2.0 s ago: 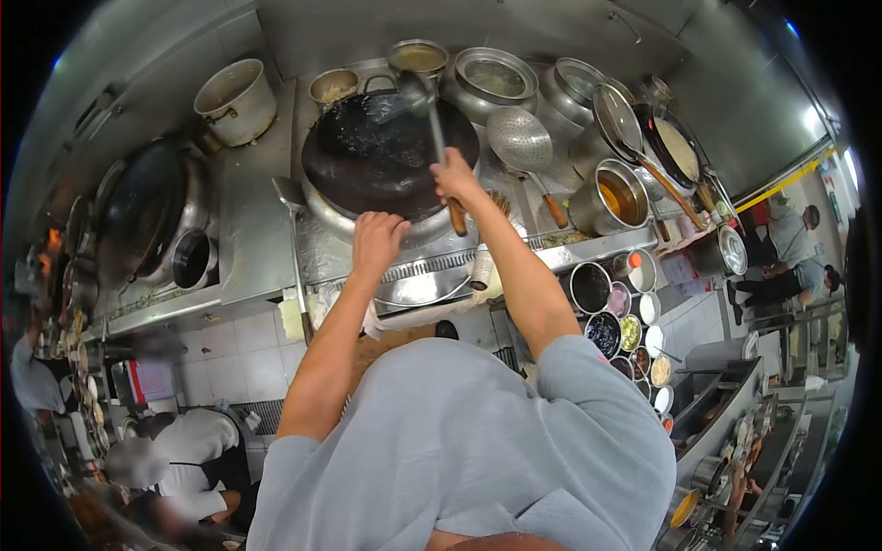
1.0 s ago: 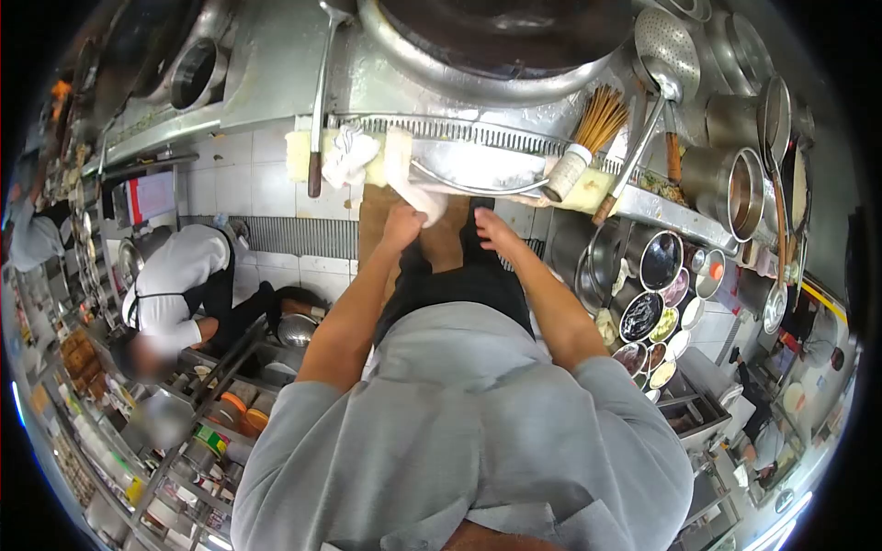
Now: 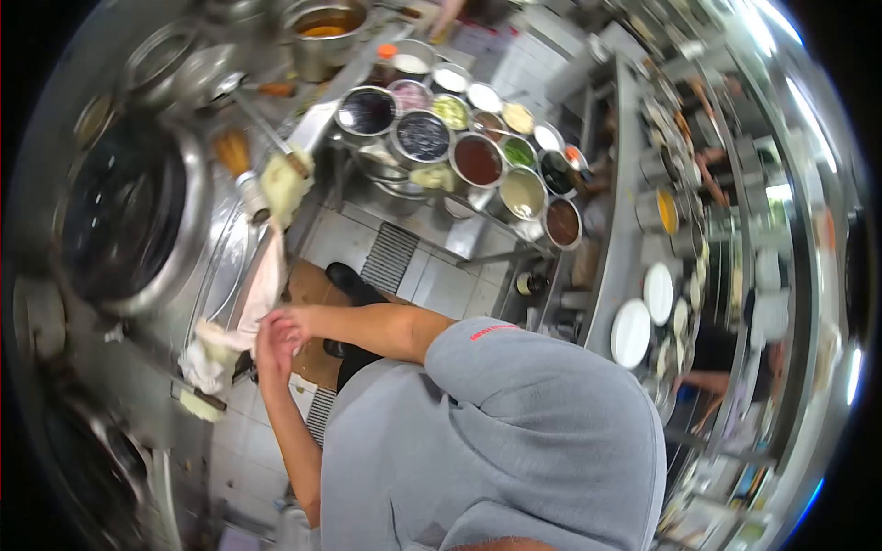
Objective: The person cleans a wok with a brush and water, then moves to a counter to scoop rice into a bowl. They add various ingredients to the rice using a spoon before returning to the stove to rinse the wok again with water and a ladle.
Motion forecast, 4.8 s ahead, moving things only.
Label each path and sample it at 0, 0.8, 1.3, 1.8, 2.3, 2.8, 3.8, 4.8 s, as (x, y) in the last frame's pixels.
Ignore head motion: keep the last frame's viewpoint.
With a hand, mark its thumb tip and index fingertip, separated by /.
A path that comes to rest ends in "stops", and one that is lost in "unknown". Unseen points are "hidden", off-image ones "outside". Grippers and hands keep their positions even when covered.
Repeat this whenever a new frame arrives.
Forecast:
large black wok: (119, 209) (119, 209) (119, 209) (119, 209) (119, 209) (119, 209) (97, 231) (103, 223)
bamboo wok brush: (241, 175) (241, 175) (238, 167) (123, 149) (127, 216) (129, 190) (130, 167) (109, 202)
pale pink towel: (259, 296) (213, 330) stops
left hand: (266, 325)/(271, 318) (297, 375)/(300, 371) (286, 418)/(275, 412) (317, 405)/(315, 403) (271, 433)/(259, 432) (221, 447)/(211, 443) (144, 259)/(132, 245) (150, 230)/(153, 229)
right hand: (270, 324)/(267, 328) (334, 302)/(324, 294) (238, 203)/(252, 165) (158, 136)/(138, 117) (134, 188)/(122, 184) (132, 186)/(126, 165) (144, 166)/(136, 146) (129, 183)/(121, 170)

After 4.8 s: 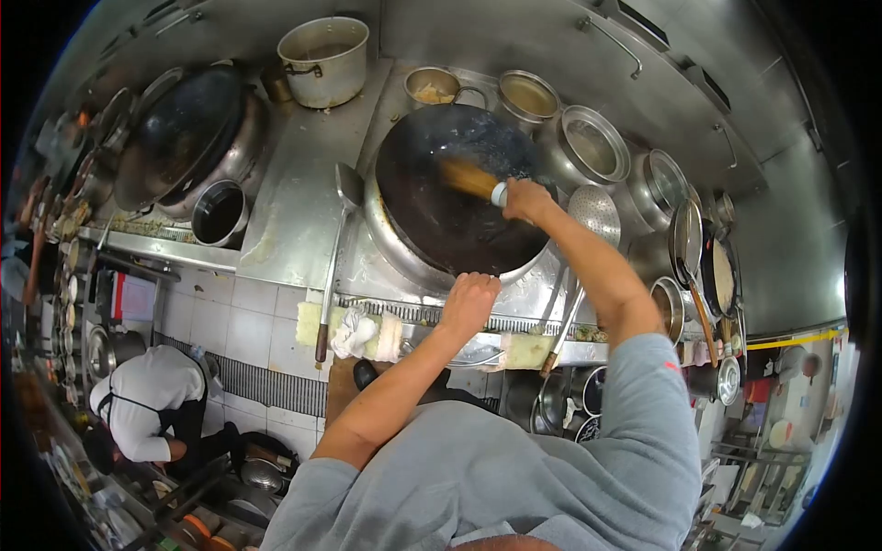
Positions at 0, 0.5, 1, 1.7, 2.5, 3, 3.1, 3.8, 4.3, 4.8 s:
large black wok: (464, 189) (464, 186) (464, 185) (466, 183) (464, 180) (461, 179) (462, 178) (463, 175) (462, 168) (469, 177)
bamboo wok brush: (481, 183) (497, 189) (485, 158) (493, 145) (468, 160) (452, 202) (486, 162) (494, 208) (493, 170) (474, 173)
left hand: (492, 291)/(492, 293) (488, 288)/(482, 290) (487, 287)/(478, 288) (490, 287)/(488, 288) (493, 279)/(492, 279) (494, 282)/(489, 281) (492, 281)/(486, 280) (478, 277)/(473, 279) (473, 274)/(467, 275) (480, 281)/(470, 282)
right hand: (512, 219)/(517, 197) (518, 216)/(524, 198) (503, 200)/(516, 183) (470, 178)/(491, 171) (471, 198)/(492, 182) (491, 221)/(500, 197) (498, 206)/(511, 186) (512, 237)/(520, 214) (505, 214)/(519, 196) (498, 212)/(509, 193)

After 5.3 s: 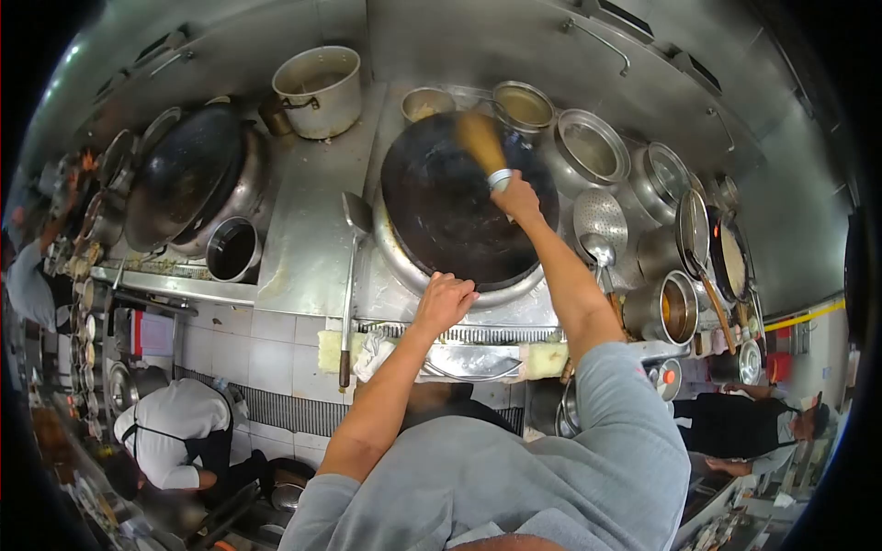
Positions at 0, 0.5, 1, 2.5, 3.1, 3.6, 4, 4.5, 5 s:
large black wok: (469, 198) (486, 216) (481, 215) (499, 273) (489, 208) (478, 242) (509, 239) (486, 240) (486, 237)
bamboo wok brush: (487, 154) (570, 229) (575, 237) (558, 252) (572, 325) (497, 242) (459, 233) (490, 269) (487, 243)
left hand: (477, 295)/(466, 297) (435, 328)/(435, 311) (487, 306)/(479, 303) (475, 341)/(458, 347) (422, 272)/(435, 267) (406, 275)/(426, 295) (477, 308)/(477, 329) (442, 290)/(444, 312) (449, 275)/(454, 300)
right hand: (495, 193)/(513, 180) (594, 262)/(597, 245) (603, 286)/(616, 266) (568, 287)/(587, 281) (559, 364)/(569, 361) (519, 332)/(539, 297) (477, 308)/(481, 287) (498, 322)/(502, 306) (498, 308)/(514, 293)

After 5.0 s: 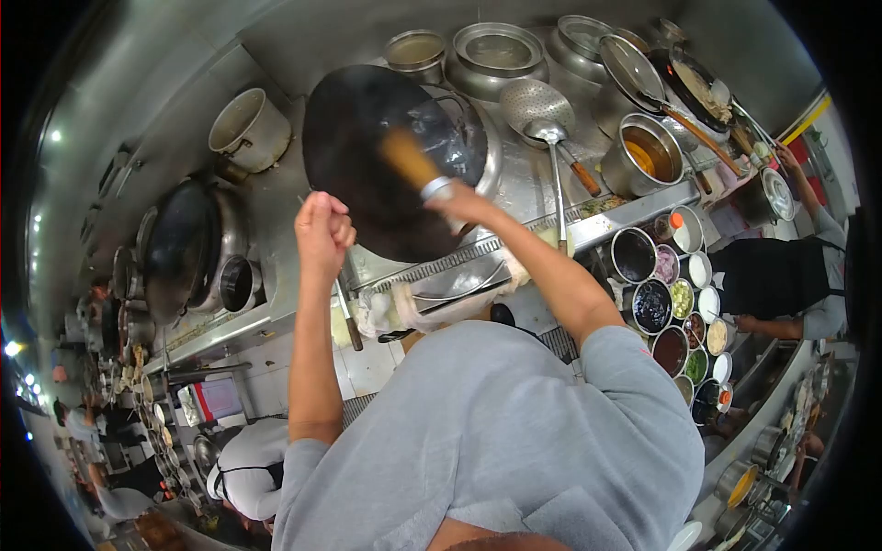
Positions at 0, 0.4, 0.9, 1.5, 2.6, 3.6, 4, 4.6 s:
large black wok: (390, 163) (379, 175) (402, 136) stops
long steel ladle with wooden grip: (558, 193) (558, 193) (556, 192) (555, 193) (532, 195) (563, 186) (566, 192) (525, 214)
bamboo wok brush: (418, 171) (542, 154) (526, 211) stops
left hand: (319, 194)/(337, 211) (283, 207)/(306, 215) (410, 217)/(412, 206) (408, 260)/(404, 245) (441, 244)/(434, 209) (463, 255)/(468, 237) (452, 243)/(442, 210) (446, 243)/(434, 206)
right hand: (431, 215)/(449, 198) (538, 182)/(548, 180) (542, 251)/(544, 239) (565, 261)/(568, 254) (558, 322)/(565, 311) (552, 240)/(561, 229) (565, 247)/(567, 244) (554, 295)/(564, 299)

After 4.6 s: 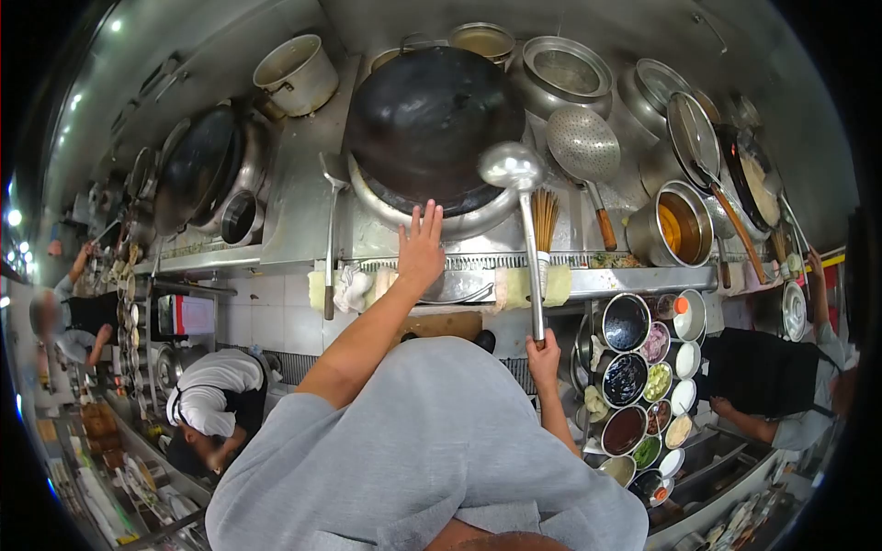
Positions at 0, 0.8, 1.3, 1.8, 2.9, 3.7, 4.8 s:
long steel ladle with wooden grip: (529, 245) (494, 242) stops
left hand: (439, 248)/(438, 208) (460, 295)/(464, 275) (410, 321)/(415, 319) (424, 328)/(419, 339) (478, 455)/(471, 449) (504, 428)/(500, 425) outside
right hand: (530, 335)/(538, 342) (533, 421)/(536, 419) (479, 456)/(490, 451) (437, 507)/(447, 507) outside outside outside

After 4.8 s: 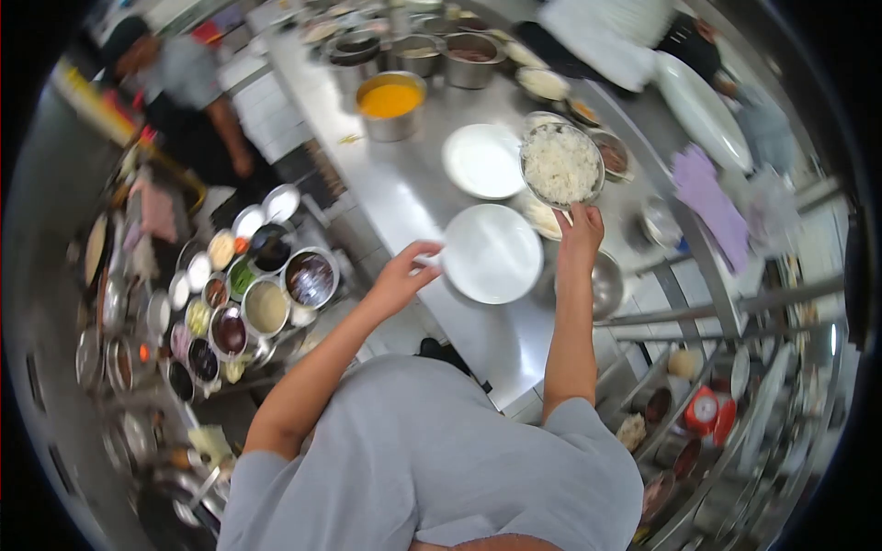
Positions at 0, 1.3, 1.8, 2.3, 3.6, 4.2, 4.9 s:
steel bowl of white rice: (561, 164) (185, 365) (186, 344) (182, 340) (178, 339) (184, 305) (174, 310)
small metal spoon: hidden (181, 275) (184, 267) (183, 264) (200, 266) (180, 261) (193, 259)
left hand: (436, 270)/(437, 252) (187, 391)/(190, 393) (183, 369)/(185, 374) (178, 365)/(180, 370) (174, 361)/(177, 366) (178, 326)/(180, 333) (166, 328)/(168, 335)
right hand: (573, 203)/(576, 210) (178, 268)/(183, 265) (187, 256)/(191, 255) (187, 249)/(190, 249) (210, 254)/(212, 256) (183, 256)/(185, 257) (201, 245)/(204, 248)

